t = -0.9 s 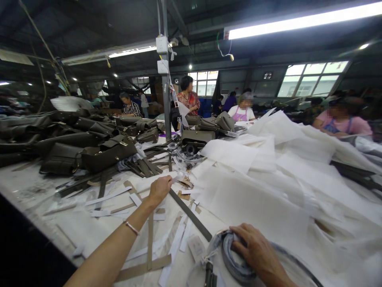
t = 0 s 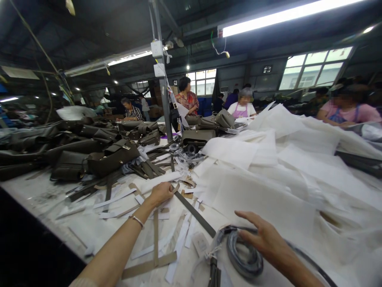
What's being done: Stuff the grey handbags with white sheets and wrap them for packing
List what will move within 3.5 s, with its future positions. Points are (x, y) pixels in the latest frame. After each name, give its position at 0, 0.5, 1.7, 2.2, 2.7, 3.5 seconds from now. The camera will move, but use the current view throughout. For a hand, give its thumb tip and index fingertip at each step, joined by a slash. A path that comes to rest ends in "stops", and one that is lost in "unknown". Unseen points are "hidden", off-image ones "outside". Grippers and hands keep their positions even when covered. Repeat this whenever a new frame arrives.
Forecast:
small paper strip: (175, 189) (221, 224) (227, 225) (227, 214) (248, 228) (279, 219)
left hand: (175, 192)/(172, 190) (218, 230)/(216, 230) (229, 219)/(221, 228) unknown
right hand: (242, 230)/(236, 214) (230, 227)/(227, 210) (224, 233)/(223, 224) (228, 227)/(236, 223) (248, 214)/(252, 221) (262, 233)/(262, 229)

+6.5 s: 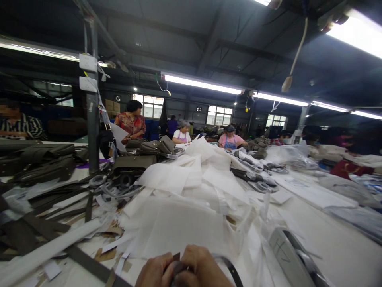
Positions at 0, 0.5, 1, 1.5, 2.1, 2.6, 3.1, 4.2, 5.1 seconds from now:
coiled grey strap in plastic wrap: (177, 273) (181, 282) outside outside outside outside outside outside outside
small paper strip: (177, 257) (180, 277) outside outside (173, 286) (172, 279) (173, 269) (172, 270) (177, 275)
right hand: (179, 279)/(177, 285) outside/(181, 272) outside outside outside (191, 284)/outside outside outside (179, 277)/(187, 258)

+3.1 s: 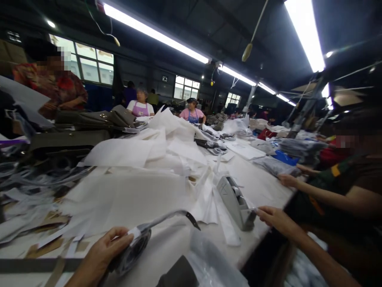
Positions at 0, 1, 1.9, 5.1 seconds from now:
left hand: (136, 232)/(127, 238) (135, 235)/(126, 239) (134, 242)/(130, 240) (164, 228)/(165, 214)
right hand: (255, 208)/(254, 212) (238, 224)/(237, 221) (139, 238)/(149, 220) unknown

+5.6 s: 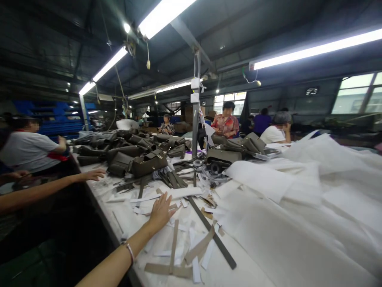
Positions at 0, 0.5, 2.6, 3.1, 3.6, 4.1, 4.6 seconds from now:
left hand: (172, 209)/(171, 197) (177, 191)/(179, 189) unknown

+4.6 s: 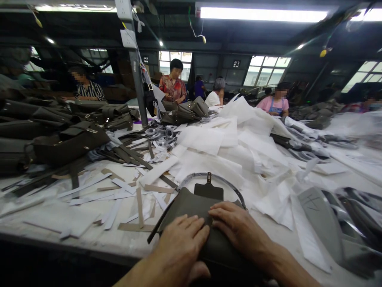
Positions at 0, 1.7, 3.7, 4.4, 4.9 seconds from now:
grey handbag with gold clasp: (206, 230) (205, 215) hidden (186, 215) (208, 224)
white wrapping sheet: (209, 171) (209, 171) (215, 160) (223, 202) (206, 215)
left hand: (206, 254)/(208, 224) (195, 234)/(200, 229) unknown
right hand: (217, 221)/(208, 221) (207, 238)/(198, 224) (224, 153)/(226, 153) (208, 227)/(206, 233) (189, 246)/(187, 245)

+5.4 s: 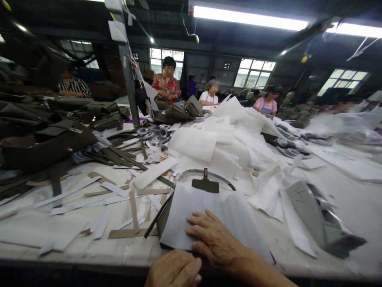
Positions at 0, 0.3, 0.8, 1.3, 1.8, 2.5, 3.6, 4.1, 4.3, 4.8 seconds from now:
white wrapping sheet: (209, 217) (209, 217) (209, 217) (207, 222) (207, 224) (207, 225) (209, 230) (208, 227) (208, 224) (210, 227)
left hand: (196, 270)/(205, 259) (208, 229)/(210, 211) (205, 218)/(206, 217) (198, 208)/(202, 206) (202, 199)/(198, 201) (202, 197)/(198, 199) (204, 214)/(211, 225) (209, 263)/(216, 233) (213, 257)/(216, 227) (209, 260)/(216, 236)
right hand: (194, 249)/(184, 235) (208, 224)/(200, 224) (212, 218)/(203, 216) (211, 202)/(208, 204) (209, 203)/(210, 205) (211, 194)/(216, 192) (210, 205)/(215, 212) (208, 207)/(214, 212) (210, 204)/(213, 208) (210, 219)/(207, 223)

